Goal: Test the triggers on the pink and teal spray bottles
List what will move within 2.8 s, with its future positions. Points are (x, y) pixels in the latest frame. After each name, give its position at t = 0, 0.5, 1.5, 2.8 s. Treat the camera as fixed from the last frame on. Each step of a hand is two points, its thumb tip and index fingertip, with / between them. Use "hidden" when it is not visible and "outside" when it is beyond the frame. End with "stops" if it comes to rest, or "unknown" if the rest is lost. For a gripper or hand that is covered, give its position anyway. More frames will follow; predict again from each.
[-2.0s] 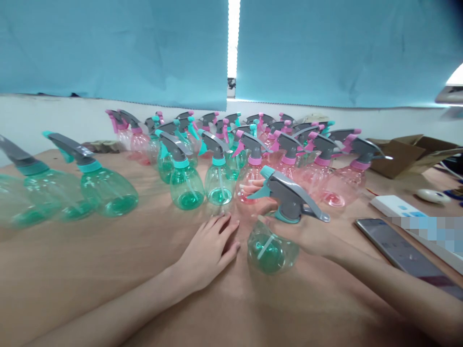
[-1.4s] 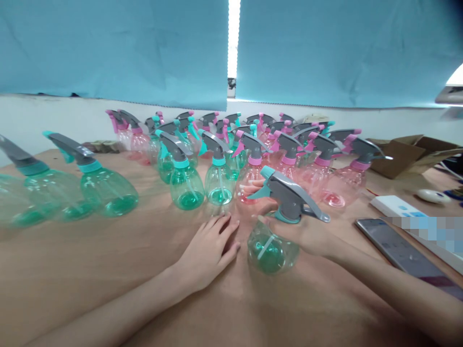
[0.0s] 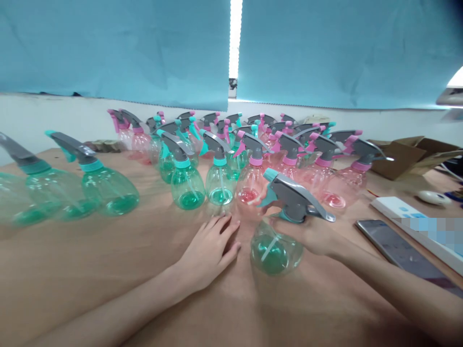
green spray bottle with grey and teal trigger: (280, 230) (278, 227) (268, 236) (129, 198)
green spray bottle with grey and teal trigger: (186, 176) (186, 176) (186, 176) (173, 183)
left hand: (237, 243)/(240, 224) (238, 243)/(241, 225) (238, 258)/(245, 226) (145, 209)/(134, 188)
right hand: (270, 219)/(265, 220) (264, 218)/(247, 193) (250, 218)/(239, 207) (165, 156)/(170, 140)

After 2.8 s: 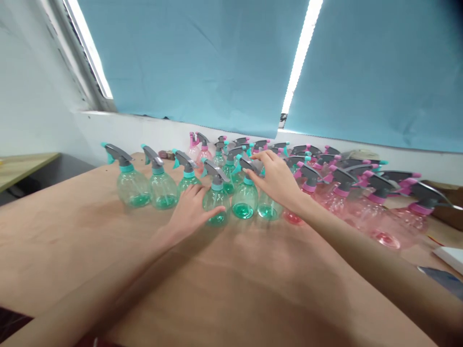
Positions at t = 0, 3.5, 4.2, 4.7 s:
green spray bottle with grey and teal trigger: (216, 197) (243, 184) stops
green spray bottle with grey and teal trigger: (245, 191) hidden (329, 240) (328, 240)
left hand: (224, 206)/(215, 190) (300, 280)/(297, 241) (301, 274)/(297, 244) (301, 268)/(297, 243)

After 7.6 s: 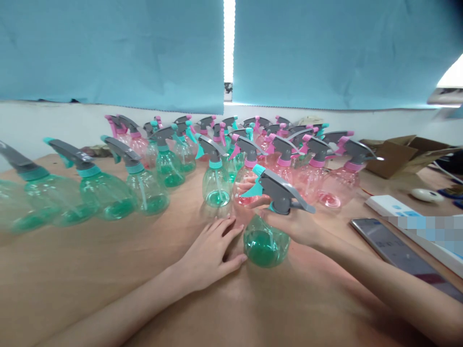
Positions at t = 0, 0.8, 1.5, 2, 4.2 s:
right hand: (260, 211)/(247, 195) (261, 211)/(253, 209) (265, 214)/(269, 223) (259, 211)/(247, 205) (265, 213)/(261, 221)

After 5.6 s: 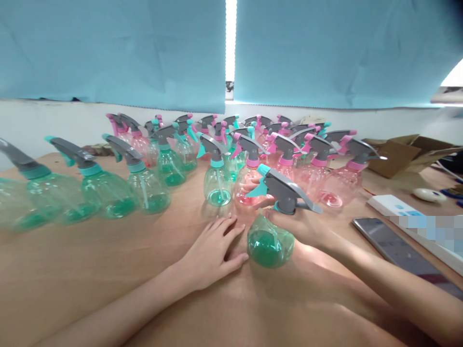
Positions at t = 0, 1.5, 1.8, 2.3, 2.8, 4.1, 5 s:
green spray bottle with grey and teal trigger: (273, 225) (275, 225) (276, 225) (274, 225) (274, 226) (177, 197) (182, 182)
left hand: (247, 258)/(247, 228) (246, 258)/(246, 229) (246, 257)/(246, 228) (246, 256)/(246, 227) (246, 260)/(248, 228) (184, 207)/(170, 186) (186, 189)/(172, 173)
right hand: (267, 213)/(256, 208) (268, 214)/(258, 207) (269, 216)/(251, 205) (259, 211)/(240, 182) (256, 211)/(240, 193) (193, 151)/(202, 135) (205, 149)/(209, 146)

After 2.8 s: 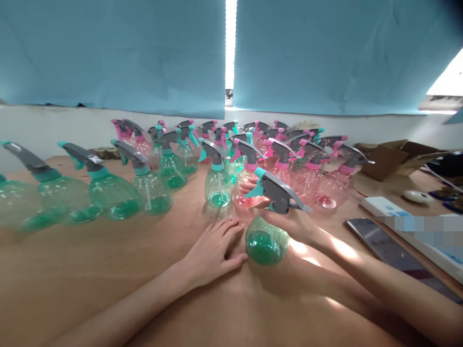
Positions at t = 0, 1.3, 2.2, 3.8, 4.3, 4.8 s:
green spray bottle with grey and teal trigger: (270, 225) (180, 199) (184, 185) (185, 180) stops
pale green spray bottle with grey and teal trigger: (218, 177) (218, 177) (216, 183) (280, 231) (271, 223) (275, 223)
left hand: (245, 259)/(247, 228) (186, 208)/(173, 189) (188, 191)/(174, 176) (280, 282)/(269, 226) (245, 250)/(243, 225) (244, 246)/(243, 224)
right hand: (254, 210)/(239, 194) (196, 155)/(204, 141) (206, 154)/(210, 150) (274, 220)/(262, 198) (264, 207)/(250, 189) (267, 208)/(262, 203)

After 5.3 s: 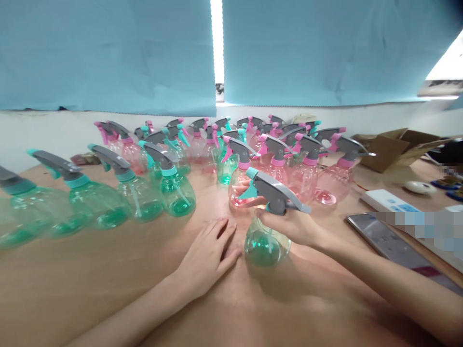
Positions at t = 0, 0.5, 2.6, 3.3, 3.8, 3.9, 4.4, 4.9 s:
right hand: (254, 211)/(239, 191) (252, 211)/(238, 198) (264, 217)/(258, 216) (256, 210)/(242, 202) (256, 211)/(238, 198) (258, 212)/(239, 197) (256, 211)/(238, 193) (257, 212)/(239, 197)

